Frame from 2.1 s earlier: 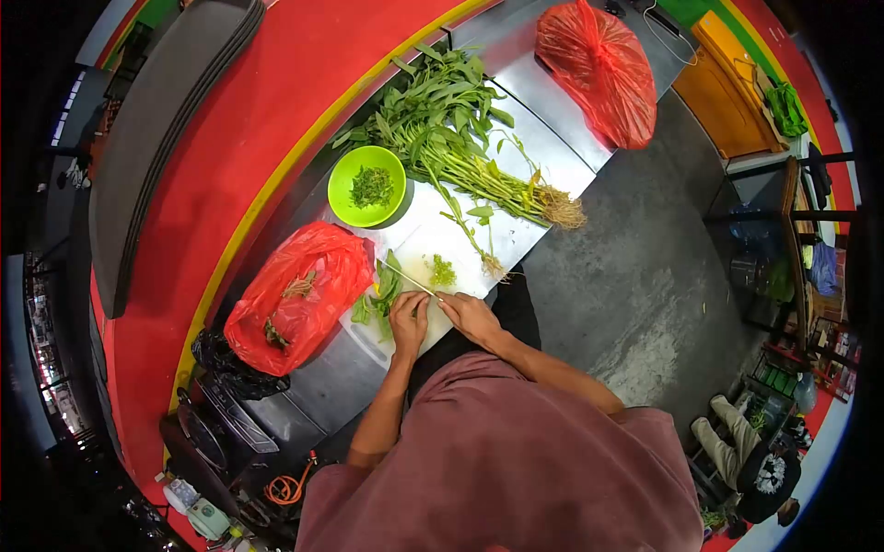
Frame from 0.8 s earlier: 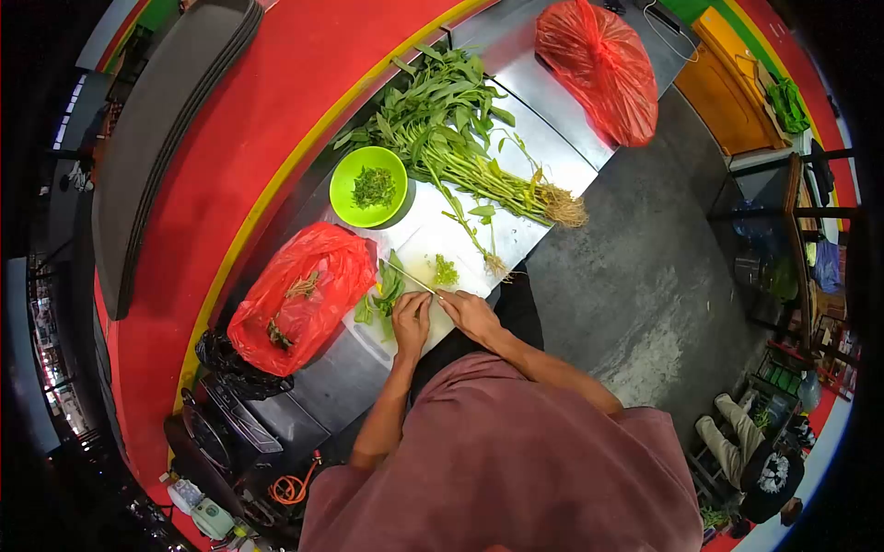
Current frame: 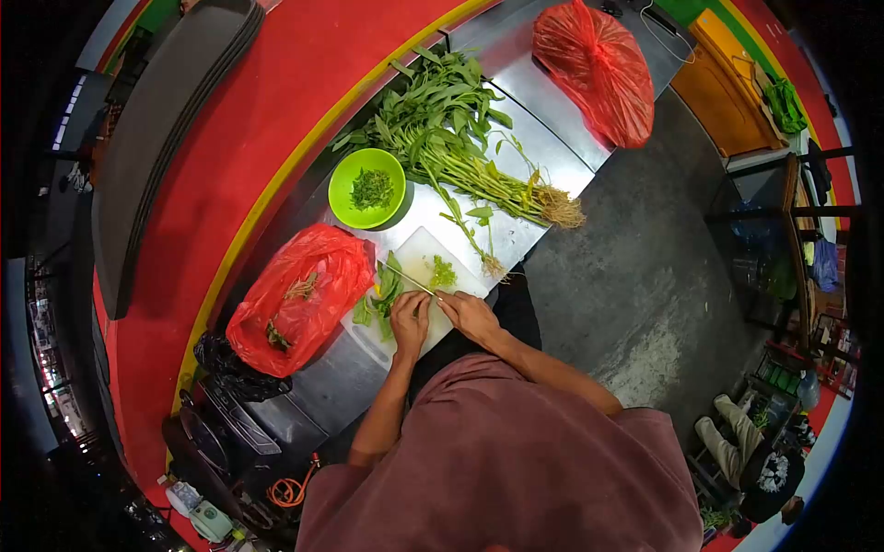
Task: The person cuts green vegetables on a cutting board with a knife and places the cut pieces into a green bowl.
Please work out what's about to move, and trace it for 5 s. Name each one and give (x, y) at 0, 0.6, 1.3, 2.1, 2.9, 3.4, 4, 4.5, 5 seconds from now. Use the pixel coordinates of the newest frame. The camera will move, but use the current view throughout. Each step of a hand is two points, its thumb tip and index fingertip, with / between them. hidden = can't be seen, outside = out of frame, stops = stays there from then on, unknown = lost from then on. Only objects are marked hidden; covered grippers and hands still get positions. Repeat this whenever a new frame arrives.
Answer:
kitchen knife: (412, 280) (413, 282) (411, 280) (423, 286) (427, 291) (421, 289) (421, 288) (415, 286) (413, 284)
right hand: (440, 300)/(437, 288) (441, 302)/(438, 290) (439, 299)/(436, 289) (448, 308)/(439, 282) (457, 309)/(455, 302) (453, 308)/(454, 305) (452, 308)/(453, 305) (448, 305)/(450, 303) (443, 302)/(446, 301)

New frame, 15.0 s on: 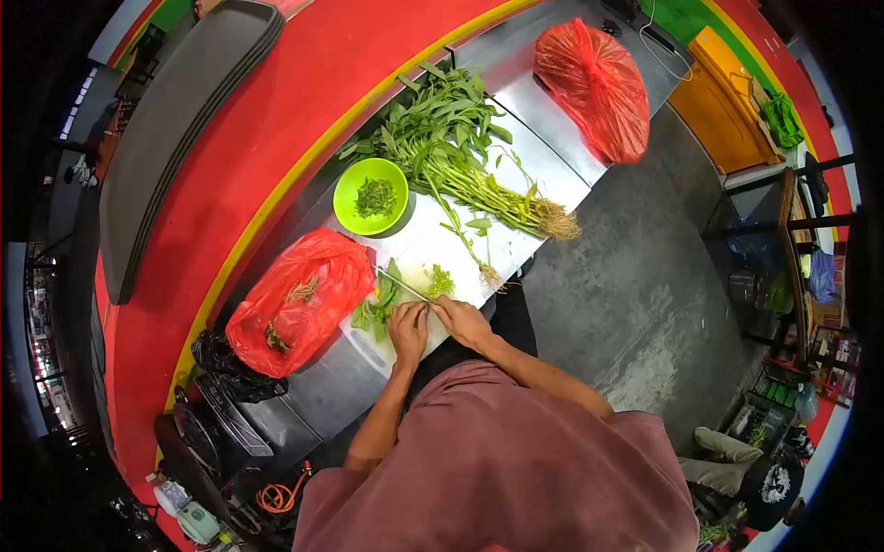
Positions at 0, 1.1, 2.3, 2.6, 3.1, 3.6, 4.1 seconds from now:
kitchen knife: (407, 287) (409, 293) (430, 300) (432, 304) (425, 295) stops
right hand: (434, 305)/(438, 301) (438, 312)/(439, 305) (452, 324)/(449, 307) (457, 326)/(453, 312) (450, 317)/(445, 301) stops

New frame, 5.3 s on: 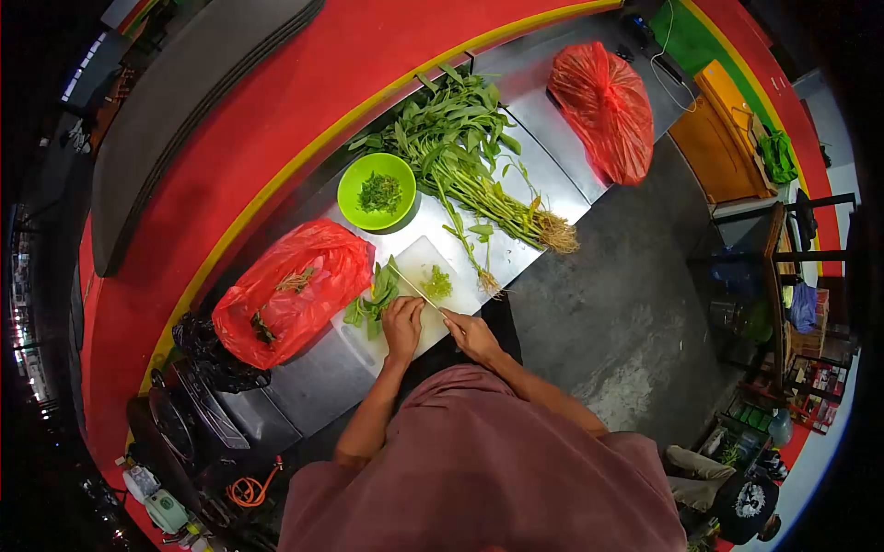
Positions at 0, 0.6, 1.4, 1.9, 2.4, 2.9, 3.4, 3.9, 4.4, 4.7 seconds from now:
right hand: (446, 319)/(441, 308) (443, 315)/(439, 302) (441, 315)/(435, 302) (440, 314)/(436, 300) (433, 307)/(428, 294) (433, 309)/(429, 295) stops

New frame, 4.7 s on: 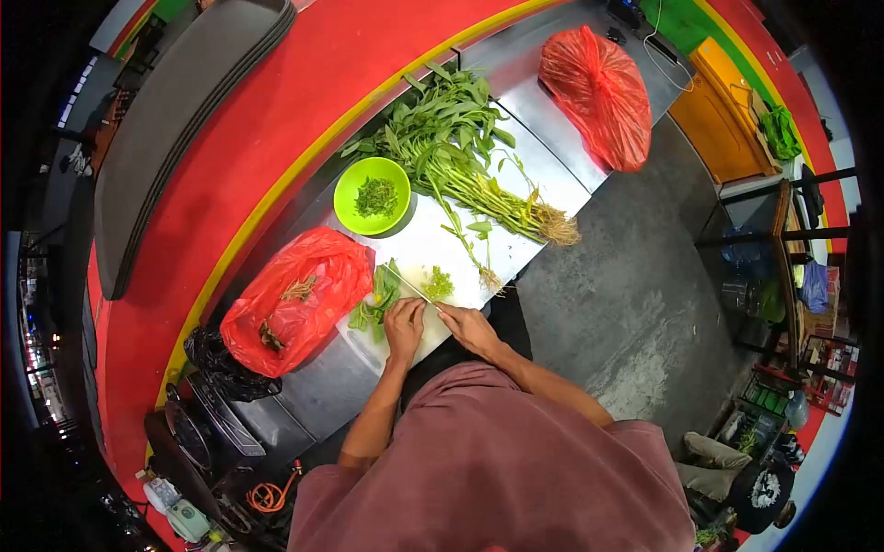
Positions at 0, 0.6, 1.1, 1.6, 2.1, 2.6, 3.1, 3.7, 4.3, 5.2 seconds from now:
kitchen knife: (416, 288) (415, 290) (413, 287) (410, 287) (408, 288) (415, 289) (424, 280) (422, 289) (424, 305) (427, 293)
right hand: (441, 312)/(436, 299) (441, 313)/(436, 300) (437, 310)/(433, 297) (436, 310)/(433, 297) (434, 314)/(431, 296) (440, 311)/(435, 296) (452, 308)/(442, 284) (447, 315)/(441, 296) (449, 326)/(447, 313) (450, 315)/(452, 312)

